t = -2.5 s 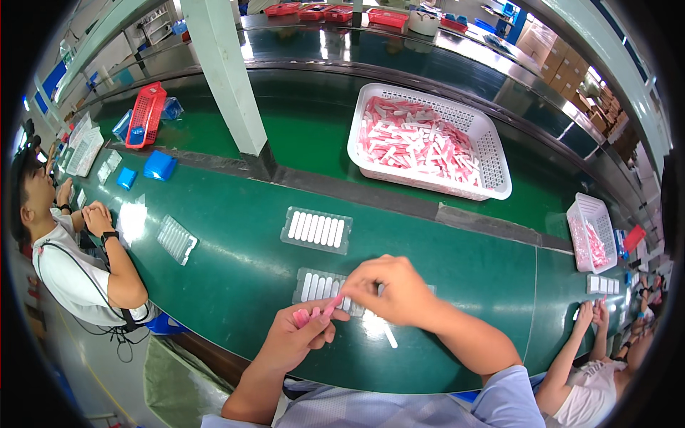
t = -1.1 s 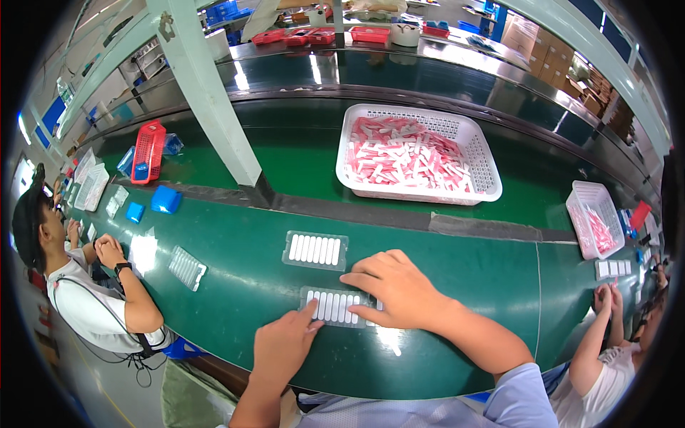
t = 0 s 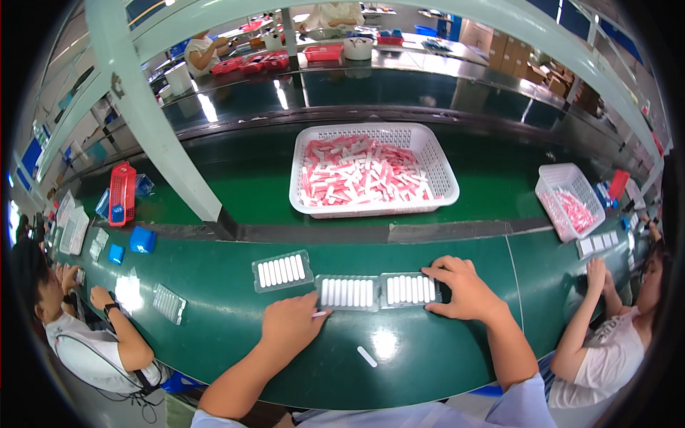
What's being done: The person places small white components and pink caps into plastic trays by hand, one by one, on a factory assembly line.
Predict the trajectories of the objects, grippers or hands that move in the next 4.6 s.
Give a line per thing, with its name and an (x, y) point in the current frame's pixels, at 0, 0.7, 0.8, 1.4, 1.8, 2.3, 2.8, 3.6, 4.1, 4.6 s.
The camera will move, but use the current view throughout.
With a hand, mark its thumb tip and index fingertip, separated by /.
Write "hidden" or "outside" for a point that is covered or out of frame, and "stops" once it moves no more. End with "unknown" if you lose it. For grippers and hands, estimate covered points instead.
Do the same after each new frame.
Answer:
clear plastic tray of white sticks: (283, 271) (209, 268) (195, 266) (188, 265) (190, 265) (190, 265) (190, 265) (190, 265) (180, 263) (164, 256)
clear plastic tray of white sticks: (347, 292) (258, 275) (238, 274) (227, 275) (231, 275) (231, 275) (231, 275) (231, 275) (215, 274) (193, 270)
clear plastic tray of white sticks: (411, 289) (319, 273) (294, 272) (281, 272) (283, 273) (284, 273) (279, 274) (283, 269) (264, 275) (236, 273)
clear slotted plastic tray: (169, 304) (155, 300) (165, 303) (224, 337) (235, 339) (234, 339) (260, 337) (259, 336) (268, 336) (270, 334)
bunch of pink and white sticks: (320, 314) (283, 340) (276, 345) (247, 363) (224, 353) (209, 351) (230, 350) (226, 348) (236, 346) (232, 361)
left hand: (327, 313)/(314, 302) (192, 297)/(182, 287) (192, 314)/(182, 304) (263, 357)/(248, 340) (244, 344)/(233, 331) (230, 345)/(207, 329) (257, 344)/(232, 334) (247, 338)/(229, 335) (257, 339)/(237, 336) (261, 359)/(240, 350)
right hand: (430, 310)/(425, 274) (350, 290)/(343, 255) (317, 291)/(306, 256) (299, 297)/(290, 270) (304, 294)/(303, 271) (304, 300)/(300, 276) (286, 309)/(278, 275) (304, 282)/(299, 250) (283, 294)/(275, 260) (340, 354)/(335, 339)

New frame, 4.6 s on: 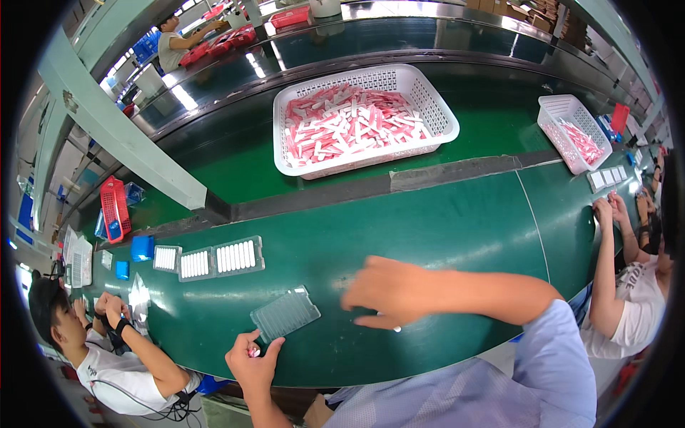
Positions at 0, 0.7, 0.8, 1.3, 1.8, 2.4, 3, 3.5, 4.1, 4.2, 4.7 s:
clear slotted plastic tray: (286, 314) (365, 278) (368, 278) (366, 281) stops
bunch of pink and white sticks: (254, 350) (317, 311) (329, 306) (312, 281) (309, 280) (311, 281) (300, 276) (319, 291) stops
pink and white stick: (396, 327) (424, 294) (411, 295) (369, 275) (356, 279) (346, 285) (340, 288) hidden hidden hidden hidden
left hand: (282, 342)/(259, 336) (348, 308)/(333, 283) (352, 307)/(339, 280) (325, 283)/(338, 274) (320, 281)/(331, 265) (324, 283)/(334, 270) (314, 282)/(319, 256) (332, 293)/(345, 269) (333, 288)/(344, 290) (334, 290)/(345, 293) (330, 287)/(337, 289)
right hand: (361, 324)/(353, 308) (439, 289)/(437, 287) (432, 286)/(426, 284) (385, 282)/(385, 274) (362, 280)/(351, 263) (355, 279)/(342, 253) (352, 300)/(355, 293) (340, 285)/(338, 277) (352, 288)/(341, 264) (348, 290)/(343, 275) (372, 287)/(370, 283)

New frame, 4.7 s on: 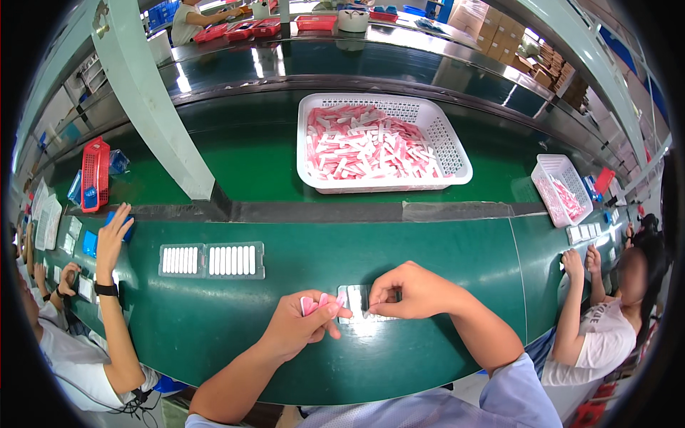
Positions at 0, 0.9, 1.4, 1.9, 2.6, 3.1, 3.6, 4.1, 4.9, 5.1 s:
bunch of pink and white sticks: (319, 304) (322, 307) (325, 316) (326, 319) (322, 323) (328, 314) (318, 305) (320, 310) (327, 314) (328, 314)
pink and white stick: hidden hidden hidden hidden hidden (334, 311) (384, 276) (376, 297) stops
left hand: (336, 305)/(340, 307) (336, 311)/(348, 293) (342, 321)/(358, 313) (339, 319)/(347, 310) (343, 324)/(352, 307) (342, 320)/(358, 313) (335, 310)/(347, 303) (334, 311)/(347, 303) (341, 315)/(355, 313) (342, 316)/(355, 313)
right hand: (377, 309)/(374, 304) (379, 315)/(381, 313) (363, 305)/(360, 297) (386, 303)/(390, 300) (382, 318)/(374, 297) (367, 311)/(359, 295) (399, 264)/(396, 266) (382, 303)/(389, 298) (400, 307)/(401, 301) (394, 315)/(394, 307)

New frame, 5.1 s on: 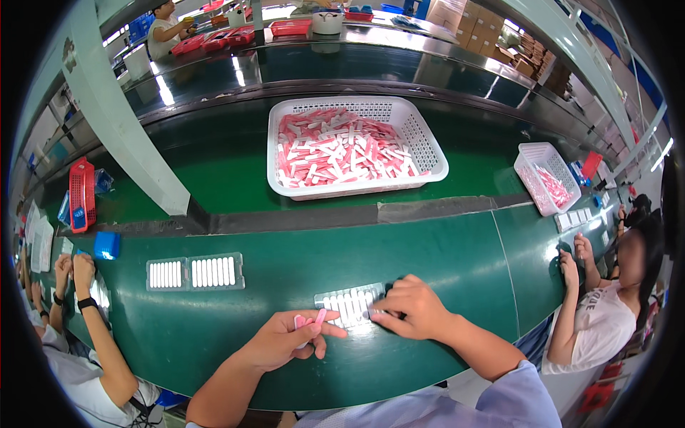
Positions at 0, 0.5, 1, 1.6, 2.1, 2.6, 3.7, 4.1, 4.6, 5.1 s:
clear slotted plastic tray: (350, 306) (350, 306) (350, 306) (351, 305) (347, 305) (342, 282) (204, 276) stops
clear slotted plastic tray: hidden hidden hidden (151, 322) (143, 312) (195, 336) (254, 359) (314, 343) (331, 342) (357, 345)
bunch of pink and white sticks: (309, 320) (308, 334) hidden hidden hidden (215, 371) hidden hidden hidden (313, 322)
left hand: (322, 321)/(337, 317) (330, 333)/(344, 337) (347, 338)/(352, 317) (355, 339)/(355, 317) (162, 319)/(149, 306) (223, 359)/(212, 346) (272, 368)/(242, 351) (333, 358)/(296, 343) (344, 359)/(303, 344) (328, 326)/(332, 299)
right hand: (376, 318)/(375, 309) (385, 309)/(387, 302) (381, 327)/(383, 311) (384, 328)/(369, 304) (383, 324)/(368, 301) (372, 304)/(364, 286) (255, 374)/(217, 346) outside outside (381, 367)/(370, 341)

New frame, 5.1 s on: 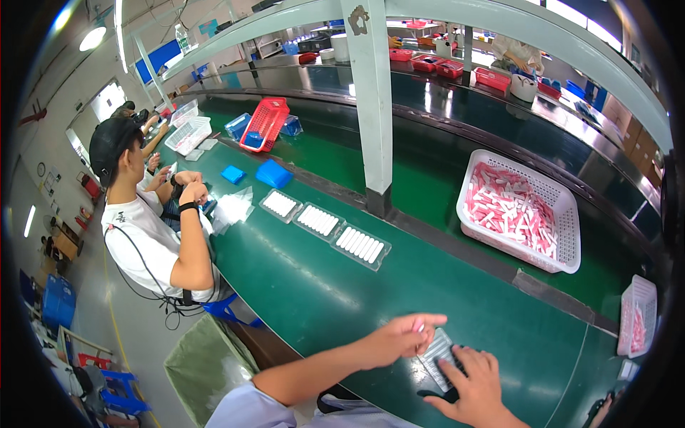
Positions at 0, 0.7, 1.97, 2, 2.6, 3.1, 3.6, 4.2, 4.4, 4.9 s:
clear slotted plastic tray: (441, 361) (456, 354) (451, 359) stops
bunch of pink and white sticks: (418, 326) (425, 321) (421, 336) (421, 335) (425, 335) (434, 340) (430, 324) (425, 322) (424, 330) (425, 324)
pink and white stick: hidden hidden hidden hidden hidden hidden hidden hidden (445, 333) (453, 351)
left hand: (429, 335)/(444, 318) (433, 330)/(450, 319) (433, 348)/(434, 353) (434, 346)/(431, 355) (435, 341)/(427, 348) (433, 344)/(445, 350) (431, 327)/(444, 326) (431, 325)/(435, 332) (434, 334)/(437, 341) (433, 328)/(437, 334)
right hand: (438, 391)/(450, 364) (458, 352)/(464, 331) (447, 350)/(449, 341) (447, 350)/(450, 341) (440, 349)/(438, 338) (456, 340)/(455, 321) (459, 354)/(459, 352) (451, 344)/(461, 317) (452, 334)/(456, 327) (461, 353)/(467, 351)

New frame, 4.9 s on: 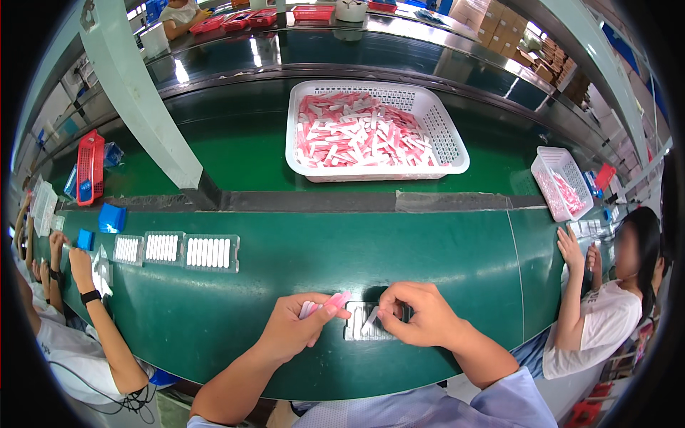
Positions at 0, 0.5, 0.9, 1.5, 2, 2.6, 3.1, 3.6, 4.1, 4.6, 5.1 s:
bunch of pink and white sticks: (324, 305) (323, 304) (323, 303) (322, 303) (322, 305) (322, 309) (339, 337) (338, 331) (337, 325) (335, 318) (345, 337)
pink and white stick: (371, 318) (370, 311) (380, 302) (367, 315) (365, 323) (365, 323) hidden hidden hidden hidden hidden
left hand: (334, 305)/(344, 306) (331, 305)/(343, 305) (331, 303)/(342, 304) (330, 305)/(341, 306) (333, 304)/(343, 307) (334, 306)/(343, 308) (358, 337)/(365, 336) (352, 334)/(355, 325) (358, 344)/(368, 330) (342, 329)/(360, 298) (357, 343)/(373, 330)
right hand: (382, 316)/(388, 311) (376, 305)/(375, 295) (390, 292)/(392, 292) (370, 312)/(382, 315) (368, 336)/(376, 330) (378, 333)/(383, 332) (369, 327)/(367, 316) (401, 305)/(403, 304) (387, 319)/(381, 280) (395, 305)/(394, 297) (383, 325)/(384, 320)

